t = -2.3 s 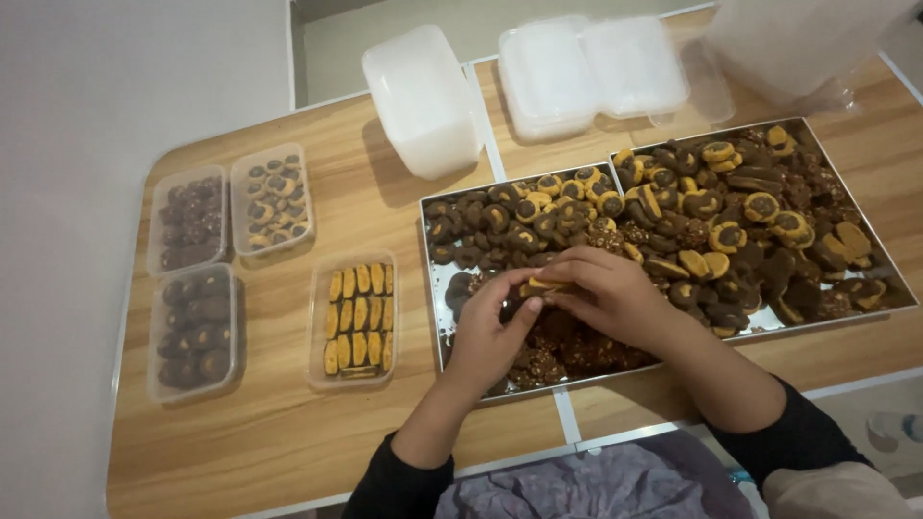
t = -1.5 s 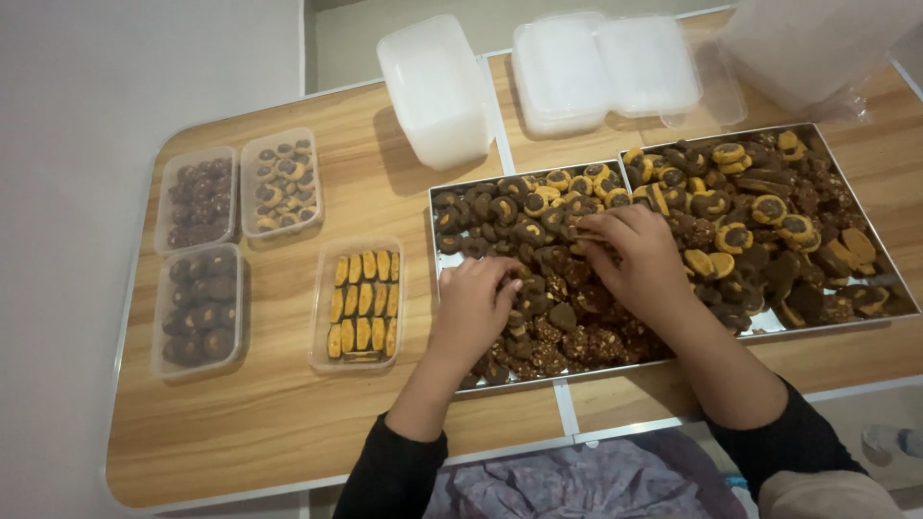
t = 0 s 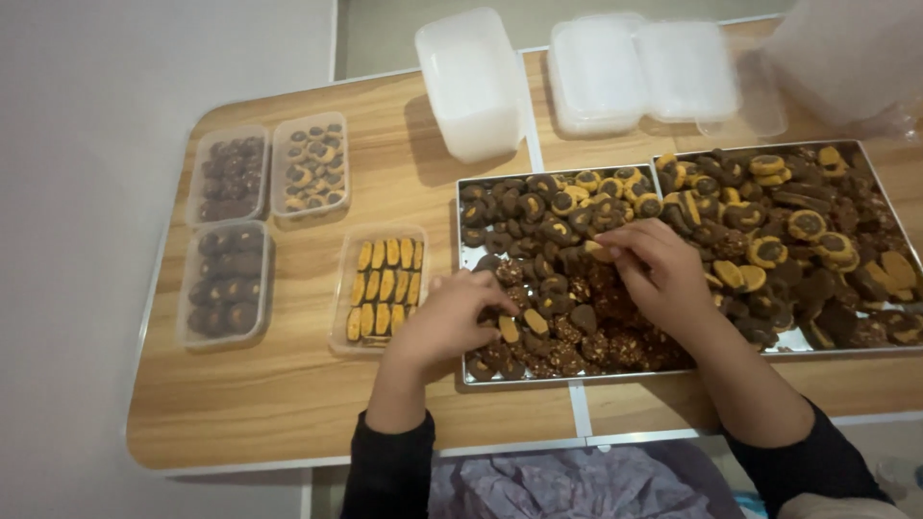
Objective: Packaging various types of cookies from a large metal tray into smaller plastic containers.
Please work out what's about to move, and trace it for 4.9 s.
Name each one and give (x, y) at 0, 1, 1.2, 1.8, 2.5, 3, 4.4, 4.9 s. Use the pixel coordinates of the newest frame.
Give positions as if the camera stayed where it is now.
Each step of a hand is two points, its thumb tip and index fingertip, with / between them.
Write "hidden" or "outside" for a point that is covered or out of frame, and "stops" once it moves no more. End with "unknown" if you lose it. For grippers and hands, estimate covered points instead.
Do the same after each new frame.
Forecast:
oblong yellow and chocolate cookie: (508, 327) (511, 309) (512, 284) (504, 282) (446, 236) (402, 248) (411, 246) (413, 255)
left hand: (495, 337)/(511, 317) (509, 315)/(505, 304) (510, 295)/(506, 287) (506, 302)/(511, 274) (459, 254)/(454, 237) (408, 261)/(399, 250) (407, 250)/(417, 233) (528, 295)/(534, 276)
right hand: (618, 245)/(600, 239) (619, 247)/(601, 238) (615, 249)/(598, 240) (615, 250)/(598, 242) (613, 245)/(598, 238) (613, 245)/(599, 237) (609, 254)/(601, 231) (604, 264)/(603, 248)

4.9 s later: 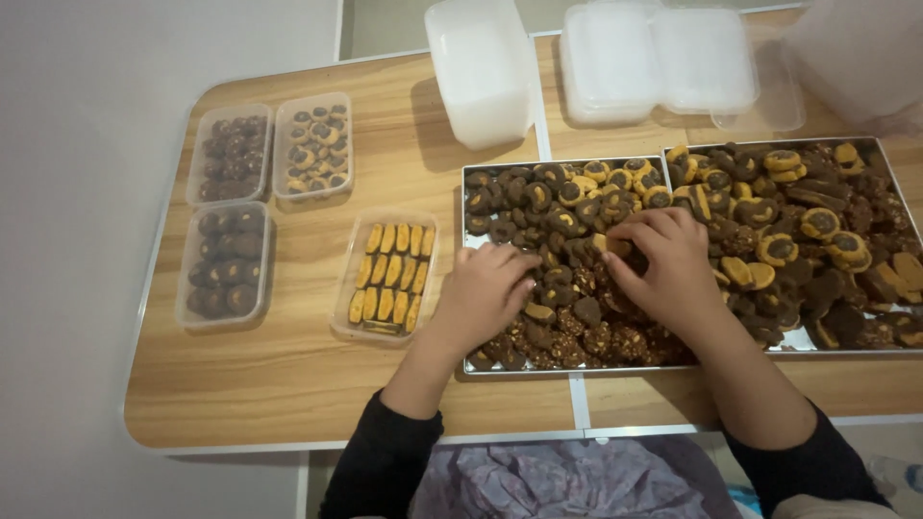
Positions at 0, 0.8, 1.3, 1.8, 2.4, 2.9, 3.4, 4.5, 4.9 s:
oblong yellow and chocolate cookie: (538, 311) (536, 304) (535, 299) (530, 279) (547, 299) (557, 303) (565, 299) stops
left hand: (532, 285)/(538, 266) (548, 309)/(540, 284) (544, 302)/(545, 290) (526, 278)/(523, 250) (541, 296)/(508, 284) (542, 297)/(519, 286) (552, 304)/(551, 273) (565, 326)/(565, 275) (566, 326)/(565, 275)
right hand: (610, 256)/(610, 239) (667, 212)/(659, 229) (639, 230)/(633, 233) (554, 313)/(542, 250) (555, 328)/(550, 276) (558, 329)/(557, 275) (563, 325)/(570, 277) stops

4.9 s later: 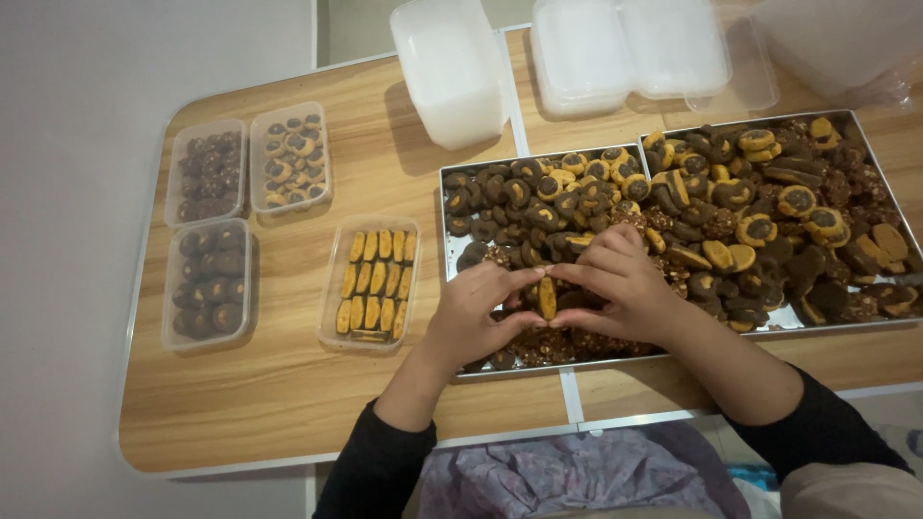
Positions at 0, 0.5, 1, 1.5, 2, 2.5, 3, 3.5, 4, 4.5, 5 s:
oblong yellow and chocolate cookie: (547, 298) (543, 299) (359, 249) (371, 245) (381, 249) hidden hidden hidden hidden hidden hidden
left hand: (549, 321)/(545, 270) (549, 322)/(539, 271) (373, 275)/(347, 234) (391, 270)/(382, 229) (395, 266)/(392, 233) (391, 267)/(394, 230) (385, 264)/(393, 234) (396, 273)/(390, 233) (408, 270)/(395, 228) stops
right hand: (548, 322)/(551, 273) (548, 322)/(550, 274) (553, 306)/(550, 281) (559, 292)/(554, 279) stops

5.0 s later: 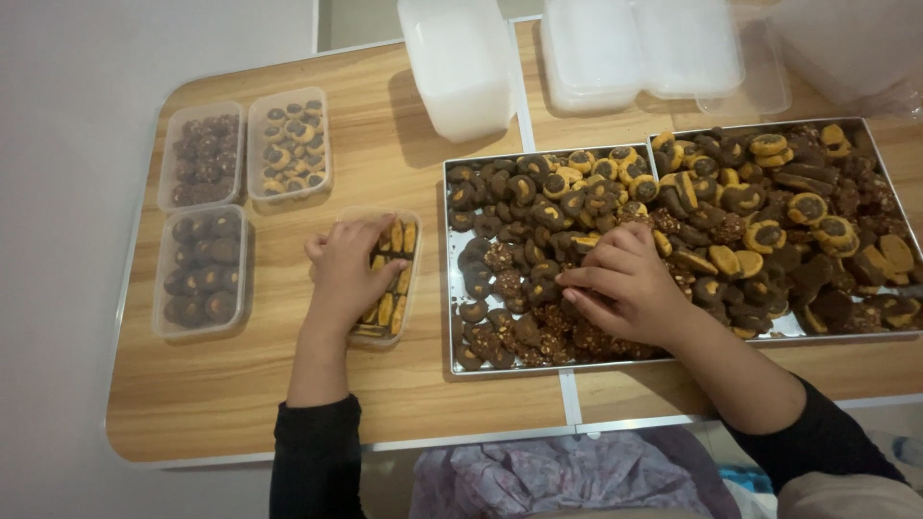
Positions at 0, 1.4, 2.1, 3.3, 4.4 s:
oblong yellow and chocolate cookie: (586, 242) (586, 242) (587, 249) (580, 262) (562, 298)
left hand: (407, 267)/(393, 218) (469, 278)/(477, 257) (494, 298)/(502, 282) (509, 293)/(515, 277) (551, 306)/(552, 295)
right hand: (564, 289)/(560, 285) (683, 205)/(685, 188) (603, 262)/(604, 247) (593, 270)/(584, 250) (567, 304)/(558, 281)

